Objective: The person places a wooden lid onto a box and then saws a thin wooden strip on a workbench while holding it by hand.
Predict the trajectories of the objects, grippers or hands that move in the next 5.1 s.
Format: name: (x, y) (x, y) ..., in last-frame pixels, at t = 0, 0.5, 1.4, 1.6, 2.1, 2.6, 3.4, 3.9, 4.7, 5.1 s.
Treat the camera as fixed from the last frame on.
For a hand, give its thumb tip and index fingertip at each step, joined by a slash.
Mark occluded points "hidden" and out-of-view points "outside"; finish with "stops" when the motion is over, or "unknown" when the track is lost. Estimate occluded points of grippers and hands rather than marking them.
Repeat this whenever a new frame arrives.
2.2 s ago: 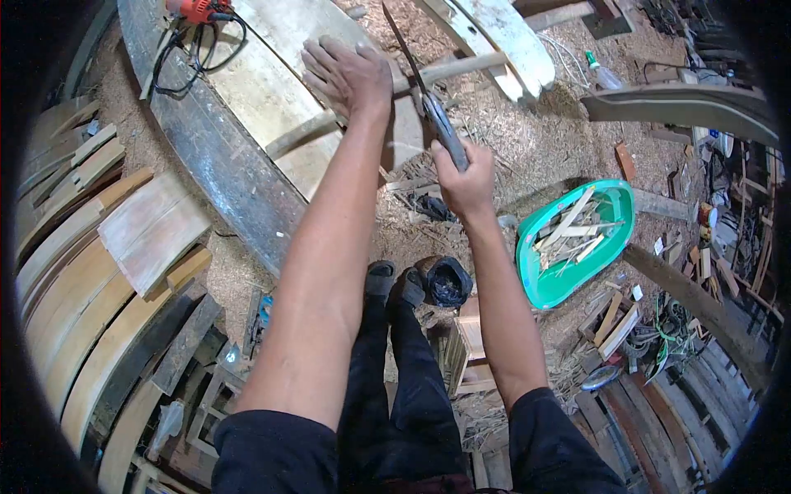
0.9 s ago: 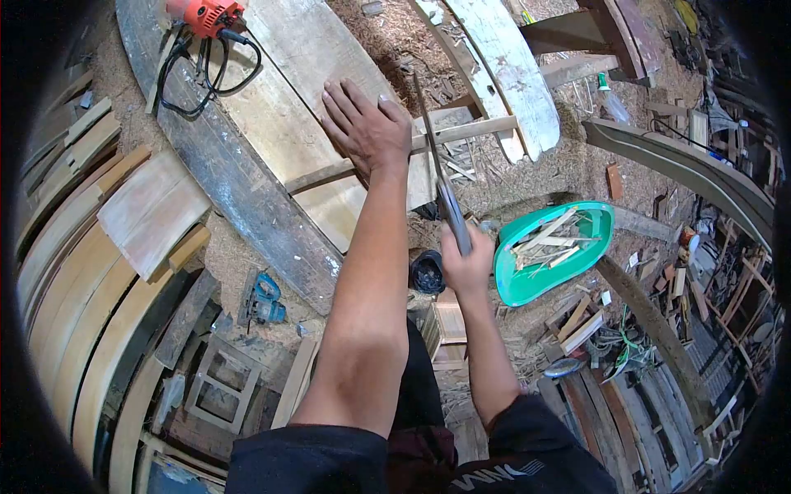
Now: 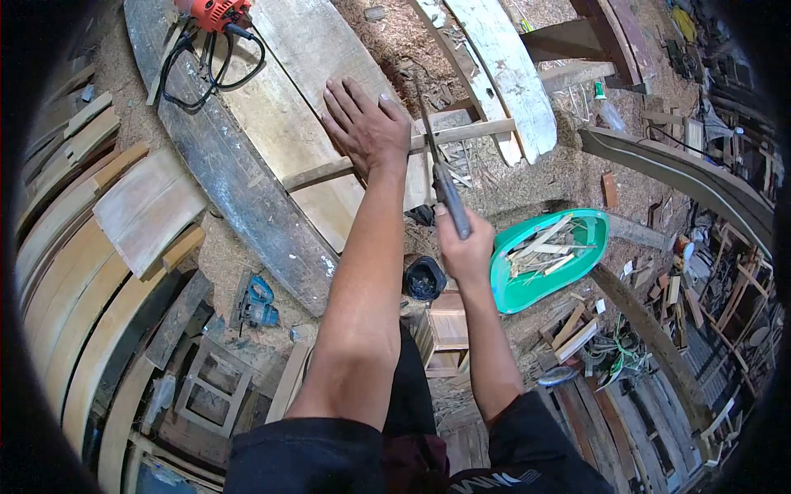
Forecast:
hand saw with grey handle: (434, 153) (485, 241) hidden hidden hidden hidden hidden hidden (539, 376) (444, 237)
thin wooden strip: (403, 146) (391, 162) hidden hidden hidden hidden hidden hidden (366, 284) (401, 176)
left hand: (383, 97)/(343, 78) (430, 166)/(425, 147) outside outside unknown
right hand: (441, 210)/(445, 227) (461, 294)/(460, 305) unknown

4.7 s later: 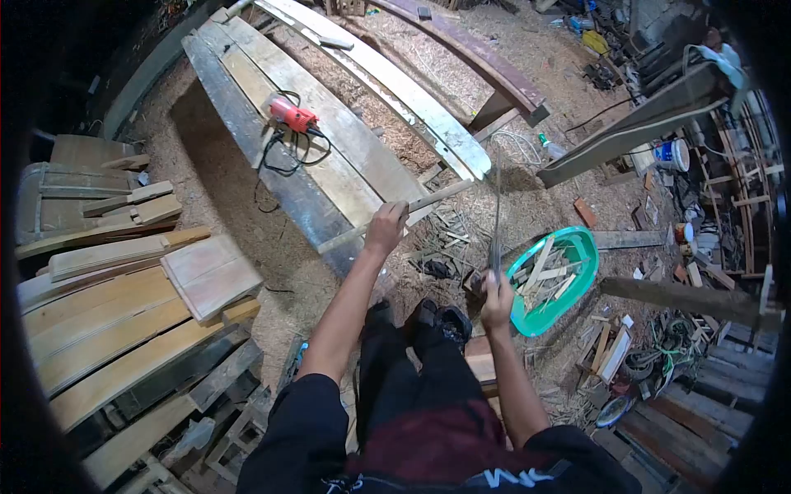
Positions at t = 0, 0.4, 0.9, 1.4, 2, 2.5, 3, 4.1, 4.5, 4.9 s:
hand saw with grey handle: (497, 231) (439, 223) (427, 224) (427, 227) (428, 231) (426, 214) (427, 214) (427, 209) (428, 223) (429, 224)
thin wooden strip: (398, 214) (409, 196) stops
left hand: (407, 214)/(406, 205) (415, 197)/(416, 187) (406, 169)/(392, 159) stops
right hand: (491, 276)/(483, 281) (443, 251)/(444, 261) (429, 252)/(428, 262) (429, 257)/(428, 268) (429, 261)/(427, 269) (429, 241)/(429, 251) (431, 244)/(430, 254) (429, 238)/(430, 250) (431, 245)/(430, 253) (433, 248)/(432, 259)

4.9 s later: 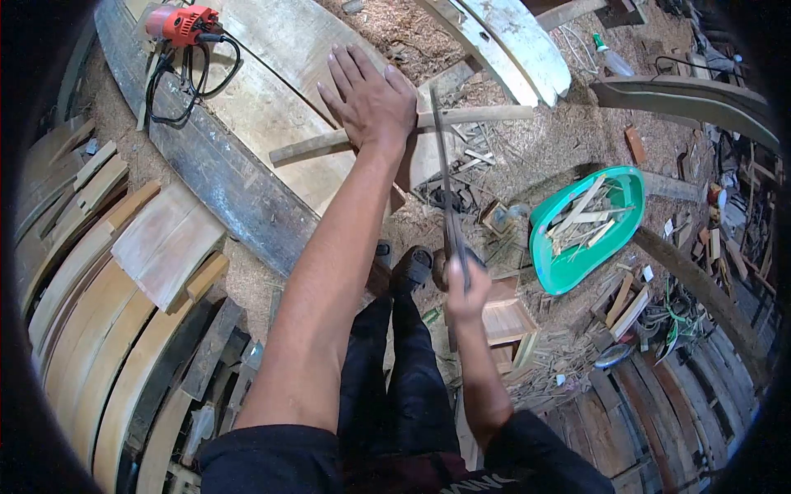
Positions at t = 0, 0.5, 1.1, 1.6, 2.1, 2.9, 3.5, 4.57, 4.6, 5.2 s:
hand saw with grey handle: (447, 194) (447, 173) (446, 178) (452, 191) (441, 138) (443, 140) (437, 119) (415, 39) (414, 26) (451, 154)
thin wooden strip: (402, 123) (401, 125) (402, 122) (401, 122) (399, 117) (400, 118) (398, 88) (389, 84) (390, 83) (396, 88)
left hand: (391, 69)/(348, 46) (392, 69)/(349, 46) (392, 68)/(350, 46) (389, 69)/(350, 45) (386, 67)/(347, 43) (384, 61)/(344, 42) (364, 45)/(321, 33) stops
right hand: (454, 255)/(450, 267) (454, 240)/(451, 251) (452, 248)/(449, 258) (461, 259)/(456, 270) (453, 204)/(450, 221) (454, 202)/(456, 223) (447, 183)/(455, 210) (427, 91)/(435, 118) (424, 76)/(429, 103) (465, 211)/(474, 231)

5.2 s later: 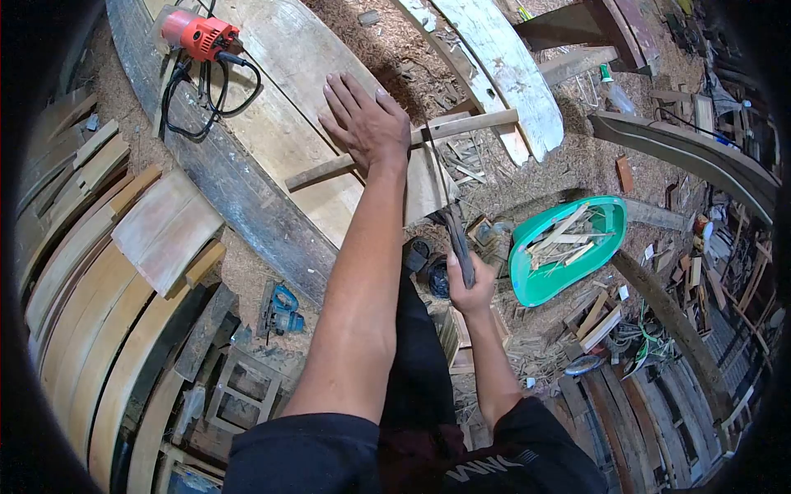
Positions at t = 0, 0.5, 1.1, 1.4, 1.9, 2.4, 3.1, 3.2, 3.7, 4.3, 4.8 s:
hand saw with grey handle: (445, 204) (444, 187) (451, 206) (443, 172) (451, 206) (438, 162) (454, 195) (437, 158) (444, 187) (432, 160) (440, 170)
right hand: (450, 254)/(456, 270) (449, 244)/(450, 255) (456, 262)/(459, 272) (451, 237)/(457, 253) (454, 257)/(456, 266) (453, 223)/(455, 235) (459, 253)/(460, 261) (450, 219)/(453, 234) (451, 244)/(455, 259) (441, 211)/(446, 224) (449, 233)/(457, 248)

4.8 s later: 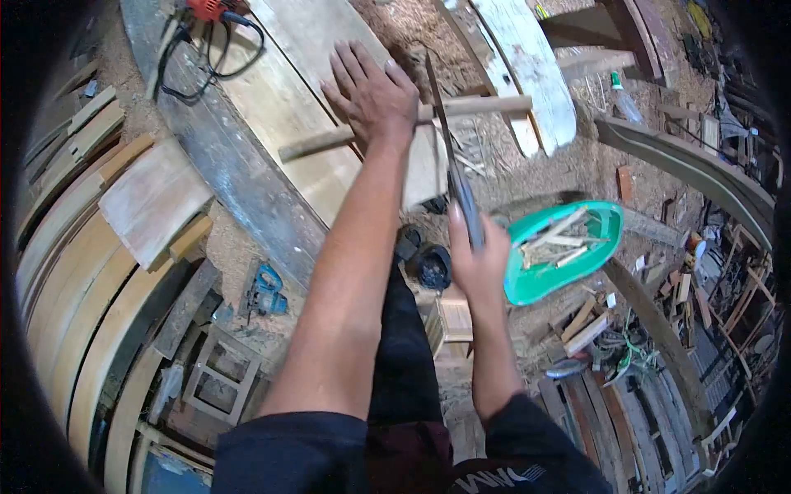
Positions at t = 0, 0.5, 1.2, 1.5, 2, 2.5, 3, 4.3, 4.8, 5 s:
hand saw with grey handle: (449, 151) (457, 189) (442, 155) (452, 128) (448, 147) (446, 139) (453, 174) (451, 183) (448, 155) (454, 185)
right hand: (454, 219)/(459, 237) (461, 253)/(463, 266) (448, 213)/(451, 234) (460, 185)/(467, 210) (456, 210)/(463, 229) (455, 198)/(458, 223) (458, 240)/(461, 254) (455, 245)/(461, 262) (450, 217)/(453, 234) (453, 252)/(455, 262)

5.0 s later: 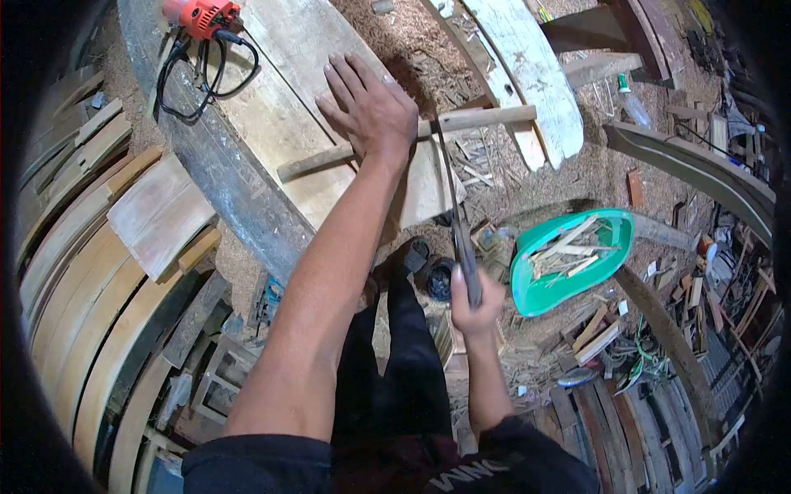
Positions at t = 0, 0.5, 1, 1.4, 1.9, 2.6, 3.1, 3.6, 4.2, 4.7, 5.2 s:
hand saw with grey handle: (455, 204) (447, 158) (457, 215) (458, 218) (445, 154) (449, 165) (447, 164) (462, 219) (455, 201) (442, 170) (457, 195)
right hand: (455, 274)/(457, 284) (453, 226)/(458, 243) (455, 279)/(458, 283) (456, 283)/(458, 290) (454, 225)/(455, 232) (457, 228)/(458, 243) (450, 226)/(452, 242) (461, 287)/(463, 295) (464, 269)/(470, 271) (437, 237)/(437, 253) (461, 260)/(467, 282)

